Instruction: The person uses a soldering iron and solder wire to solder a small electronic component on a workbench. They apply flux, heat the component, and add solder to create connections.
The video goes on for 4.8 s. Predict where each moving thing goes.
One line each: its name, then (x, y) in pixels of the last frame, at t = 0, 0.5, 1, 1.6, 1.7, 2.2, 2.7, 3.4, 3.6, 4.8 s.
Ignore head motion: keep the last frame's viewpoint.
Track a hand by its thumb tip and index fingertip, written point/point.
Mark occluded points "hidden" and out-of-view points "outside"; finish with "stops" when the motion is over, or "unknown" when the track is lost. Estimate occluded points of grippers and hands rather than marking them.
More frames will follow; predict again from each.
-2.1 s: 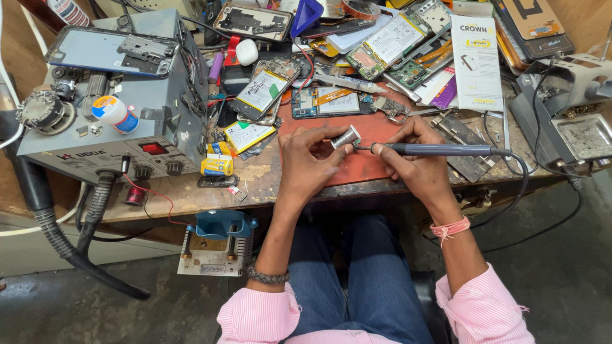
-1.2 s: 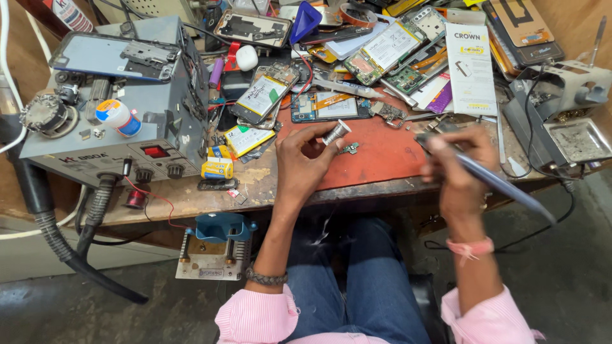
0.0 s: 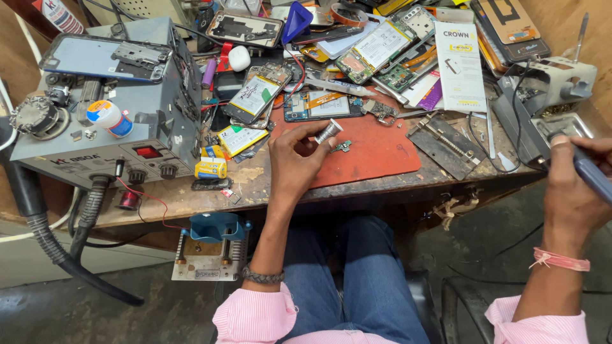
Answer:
blue-grey soldering iron: (590, 172) (588, 170) (525, 195) (435, 177) (435, 173) (436, 171) (435, 172) (406, 163) (410, 158) (415, 156)
small spool of solder wire: (327, 132) (327, 132) (309, 133) hidden hidden hidden (307, 131) hidden hidden hidden
flux syringe: (338, 86) (338, 86) (338, 86) (338, 86) (338, 88) (312, 102) (270, 113) (285, 134) (283, 135) (285, 129)
left hand: (336, 139)/(326, 123) (335, 140)/(324, 123) (320, 139)/(306, 120) (318, 92)/(329, 73) (318, 85)/(331, 70) (315, 100)/(307, 88) (292, 112)/(265, 81) (303, 117)/(268, 88) (297, 116)/(264, 88) (289, 116)/(256, 93)
right hand: (559, 144)/(573, 145) (560, 143)/(575, 138) (502, 138)/(506, 129) (401, 139)/(400, 127) (403, 137)/(401, 126) (404, 135)/(400, 125) (404, 137)/(401, 126) (369, 132)/(363, 122) (373, 132)/(364, 126) (382, 127)/(366, 128)

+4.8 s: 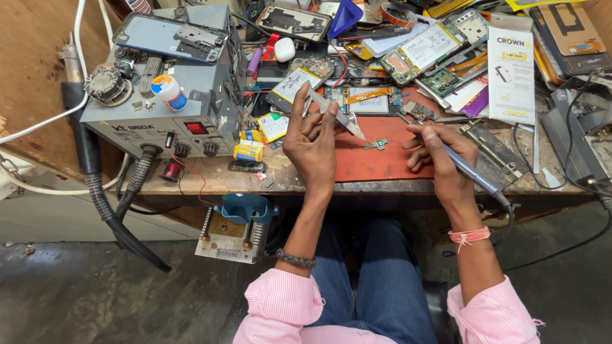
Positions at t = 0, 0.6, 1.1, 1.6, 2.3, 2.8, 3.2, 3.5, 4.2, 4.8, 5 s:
blue-grey soldering iron: (459, 162) (458, 162) (458, 163) (458, 163) hidden hidden (459, 164) (459, 164) (481, 171) (479, 171) (467, 165)
flux syringe: (340, 117) (344, 117) (345, 118) (345, 119) (346, 120) (346, 119) (345, 119) (345, 120) (353, 101) (384, 93) (384, 93)
left hand: (335, 109)/(305, 82) (339, 109)/(313, 89) (342, 111)/(316, 89) (342, 111)/(318, 90) (342, 112)/(319, 91) (343, 112)/(317, 91) (341, 111)/(314, 91) (341, 111)/(313, 93) (348, 96)/(325, 86) (357, 96)/(354, 73) (354, 116)/(348, 103)

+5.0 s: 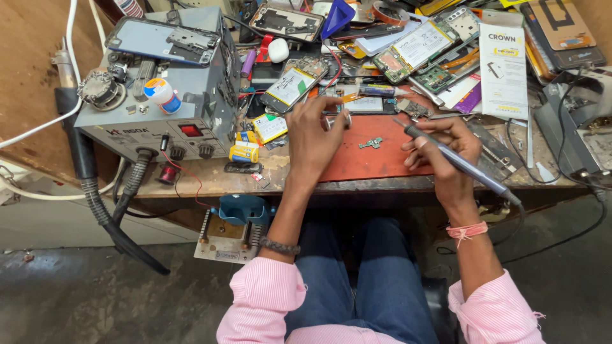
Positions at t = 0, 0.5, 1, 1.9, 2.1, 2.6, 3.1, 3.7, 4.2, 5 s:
blue-grey soldering iron: (457, 161) (446, 168) (445, 167) (446, 168) (445, 167) (446, 168) (452, 162) (434, 160) (422, 157) (419, 160)
small spool of solder wire: (338, 120) (338, 123) (338, 124) (339, 125) (339, 124) (339, 125) (342, 123) (356, 116) (366, 126) (365, 122)
left hand: (345, 114)/(339, 102) (346, 131)/(340, 116) (345, 131)/(340, 117) (346, 132)/(340, 118) (346, 132)/(341, 118) (346, 133)/(340, 118) (343, 132)/(340, 112) (362, 126)/(353, 108) (369, 137)/(365, 117) (366, 129)/(363, 103)
right hand: (422, 138)/(423, 125) (399, 154)/(411, 151) (399, 155)/(411, 153) (401, 155)/(411, 154) (400, 155)/(411, 154) (402, 155)/(412, 154) (407, 142)/(415, 138) (387, 137)/(392, 120) (379, 134)/(387, 108) (379, 133)/(385, 110)

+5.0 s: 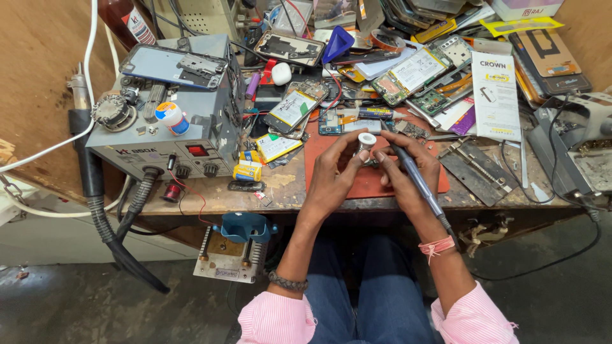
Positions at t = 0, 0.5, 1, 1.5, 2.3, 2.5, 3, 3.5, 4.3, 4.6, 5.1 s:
blue-grey soldering iron: (418, 182) (417, 180) (419, 177) (430, 178) (446, 184) (445, 187) (439, 185) stops
small spool of solder wire: (365, 145) (357, 147) (361, 139) (351, 135) (356, 147) stops
left hand: (366, 152)/(363, 127) (368, 155)/(366, 127) (364, 151)/(359, 130) (356, 146)/(349, 127) (360, 155)/(355, 139) stops
right hand: (378, 156)/(384, 133) (382, 153)/(386, 134) (386, 151)/(390, 132) (398, 153)/(397, 134) (401, 166)/(403, 162) (400, 168)/(407, 169) (398, 170)/(403, 174) stops

